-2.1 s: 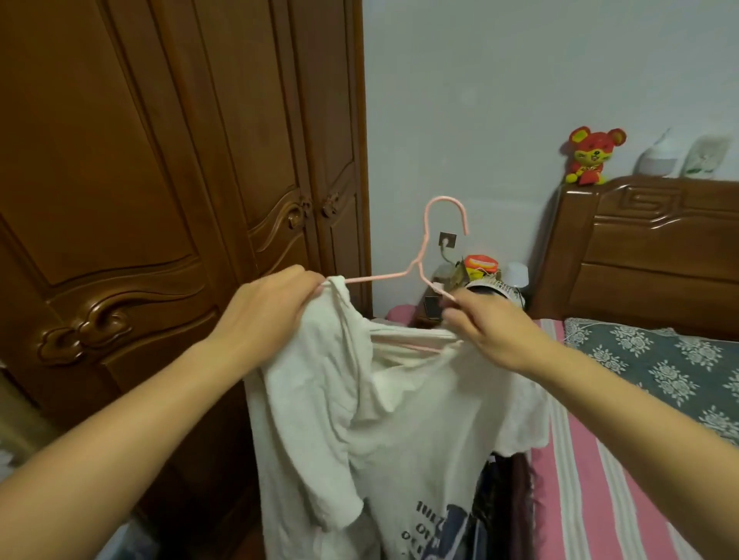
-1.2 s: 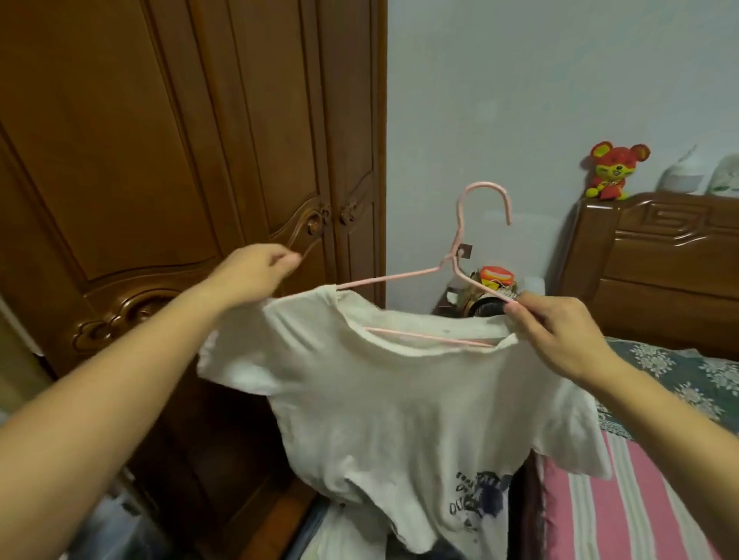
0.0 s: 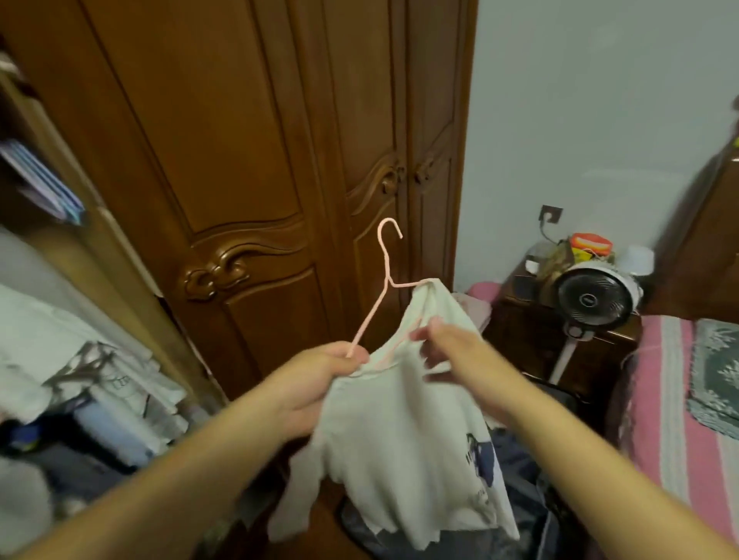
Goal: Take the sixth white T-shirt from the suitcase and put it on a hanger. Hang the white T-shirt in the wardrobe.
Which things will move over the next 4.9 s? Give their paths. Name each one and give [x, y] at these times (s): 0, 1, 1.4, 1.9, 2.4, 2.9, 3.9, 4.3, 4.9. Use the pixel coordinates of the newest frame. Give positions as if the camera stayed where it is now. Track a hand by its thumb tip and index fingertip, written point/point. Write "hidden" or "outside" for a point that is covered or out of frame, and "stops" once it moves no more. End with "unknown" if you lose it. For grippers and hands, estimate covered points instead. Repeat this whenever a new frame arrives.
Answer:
white T-shirt with large blue print: [410, 439] [314, 433] [308, 391] [268, 356] [66, 267] outside outside stops
pink hanger: [388, 289] [304, 269] [246, 231] [154, 210] outside outside hidden hidden hidden
left hand: [367, 365]/[376, 367] [246, 293]/[260, 294] [177, 274]/[195, 274] [96, 237]/[105, 230] outside outside outside outside outside
right hand: [428, 319]/[408, 340] [394, 296]/[401, 308] [339, 248]/[340, 262] [248, 241]/[215, 215] [14, 182]/outside outside [41, 189]/[18, 165] [52, 190]/[43, 178] outside

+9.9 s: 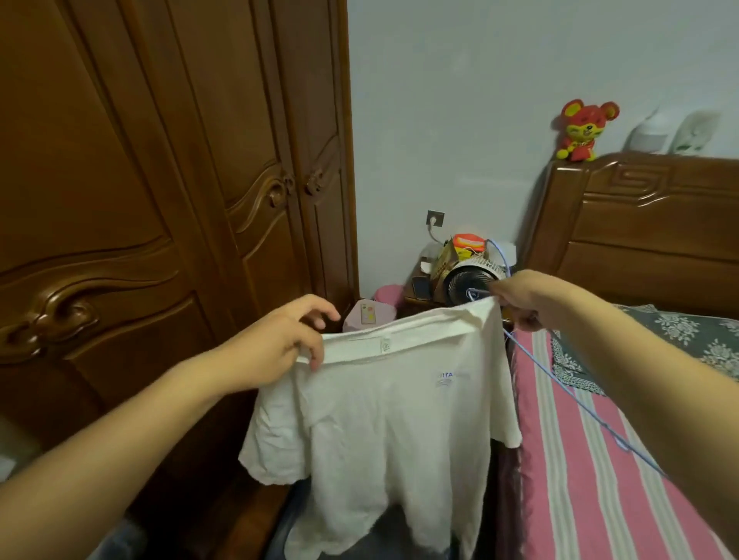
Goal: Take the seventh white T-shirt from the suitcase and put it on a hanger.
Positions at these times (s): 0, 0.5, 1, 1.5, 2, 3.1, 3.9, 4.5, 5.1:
white T-shirt with small chest lettering: [393, 421] [374, 435] [344, 419] [410, 432] [407, 426] [335, 384] [379, 376] [352, 392] [302, 387]
light blue hanger: [531, 358] [523, 399] [485, 402] [457, 338] [503, 278] [319, 213] [446, 206] [342, 243] [259, 222]
left hand: [296, 345]/[321, 369] [324, 350]/[354, 310] [332, 368]/[353, 316] [435, 362]/[469, 326] [480, 293]/[448, 294] [294, 209]/[300, 221] [205, 196]/[203, 188] [281, 255]/[304, 240] [193, 282]/[194, 259]
right hand: [497, 293]/[504, 298] [493, 365]/[489, 371] [498, 380]/[502, 399] [440, 342]/[439, 348] [488, 276]/[495, 300] [390, 250]/[412, 262] [463, 209]/[468, 227] [527, 290]/[513, 286] [332, 236]/[341, 242]

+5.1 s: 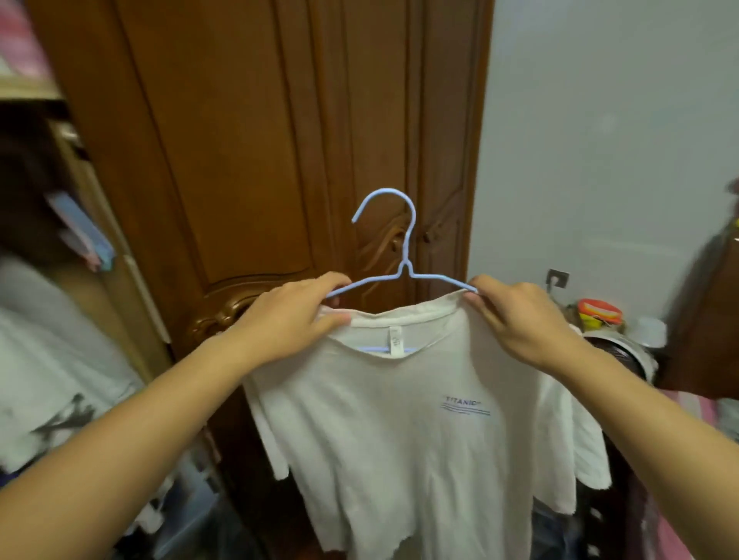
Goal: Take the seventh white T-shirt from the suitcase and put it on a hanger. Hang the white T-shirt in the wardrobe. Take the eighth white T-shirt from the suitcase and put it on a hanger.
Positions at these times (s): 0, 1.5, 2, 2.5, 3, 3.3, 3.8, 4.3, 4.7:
white T-shirt with small chest lettering: [416, 427] [88, 324] [43, 295] [8, 338] [22, 327] [22, 327] [22, 327] hidden hidden
light blue hanger: [405, 274] outside outside hidden hidden hidden hidden hidden hidden
pink hanger: hidden hidden hidden outside outside outside outside [283, 458] outside
left hand: [347, 315]/[350, 296] outside outside outside outside outside outside [233, 466]/[237, 447] outside
right hand: [467, 294]/[473, 300] [113, 276]/[57, 249] [7, 228]/outside outside [77, 236]/[72, 219] [41, 226]/[39, 221] [75, 278]/[73, 270] [355, 491]/[355, 506] outside

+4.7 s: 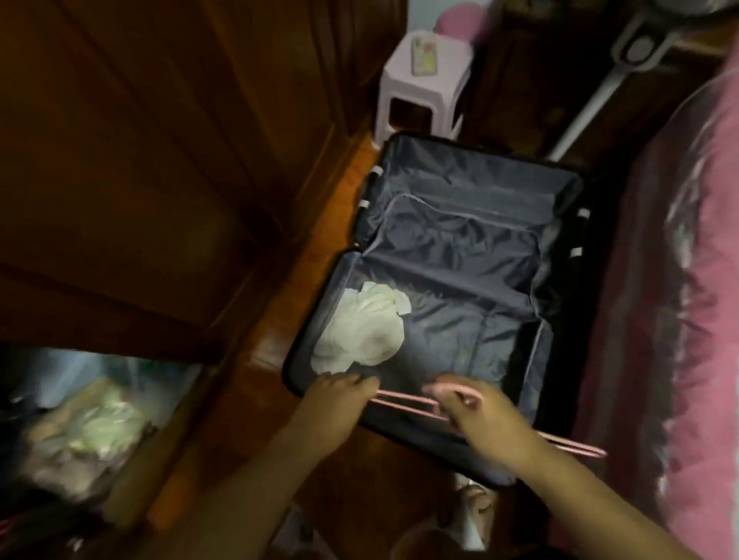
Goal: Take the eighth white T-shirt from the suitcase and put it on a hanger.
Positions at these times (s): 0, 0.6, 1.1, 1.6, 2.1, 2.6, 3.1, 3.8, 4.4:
pink hanger: [456, 410] [451, 329] [456, 294] [463, 335] [471, 320] [404, 315] [481, 272] [448, 336] [383, 315]
plain white T-shirt: [361, 328] [366, 332] [365, 317] [383, 332] [375, 334] [376, 321] [377, 305] [369, 358] [359, 355]
left hand: [363, 397]/[377, 387] [352, 328]/[350, 320] [381, 268]/[383, 273] [376, 364]/[365, 328] [361, 279]/[371, 284] unknown
right hand: [431, 391]/[414, 386] [451, 305]/[447, 301] [454, 264]/[455, 247] [453, 309]/[454, 313] [459, 296]/[463, 291] [376, 286]/[388, 265] [463, 238]/[465, 239] [439, 311]/[438, 315] [370, 273]/[387, 277]

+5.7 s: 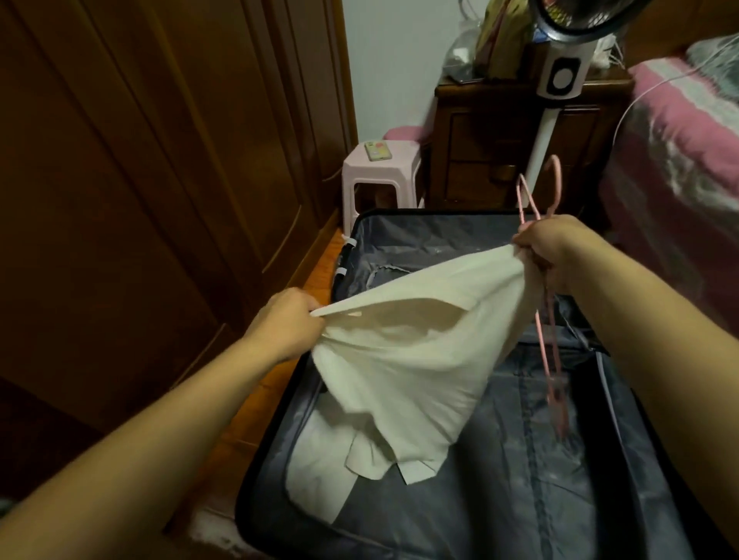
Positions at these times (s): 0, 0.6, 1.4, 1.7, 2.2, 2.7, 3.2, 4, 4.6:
pink hanger: [543, 283] [455, 331] [422, 332] [415, 341] [381, 346] [385, 328] [325, 300] [278, 318] [309, 345]
plain white T-shirt: [410, 358] [369, 417] [363, 411] [363, 407] [360, 414] [349, 401] [330, 393] [345, 391] [352, 386]
left hand: [315, 324]/[319, 334] [288, 365]/[307, 359] [292, 327]/[295, 340] [283, 335]/[286, 348] [323, 329]/[309, 345] [364, 332]/[365, 293] [307, 291]/[315, 295] [262, 319]/[274, 313] [300, 348]/[302, 351]
right hand: [513, 235]/[511, 232] [463, 308]/[467, 320] [408, 303]/[419, 310] [395, 301]/[404, 306] [362, 335]/[366, 338] [382, 307]/[378, 296] [369, 360]/[372, 347] [474, 341]/[461, 333] [438, 290]/[422, 278]

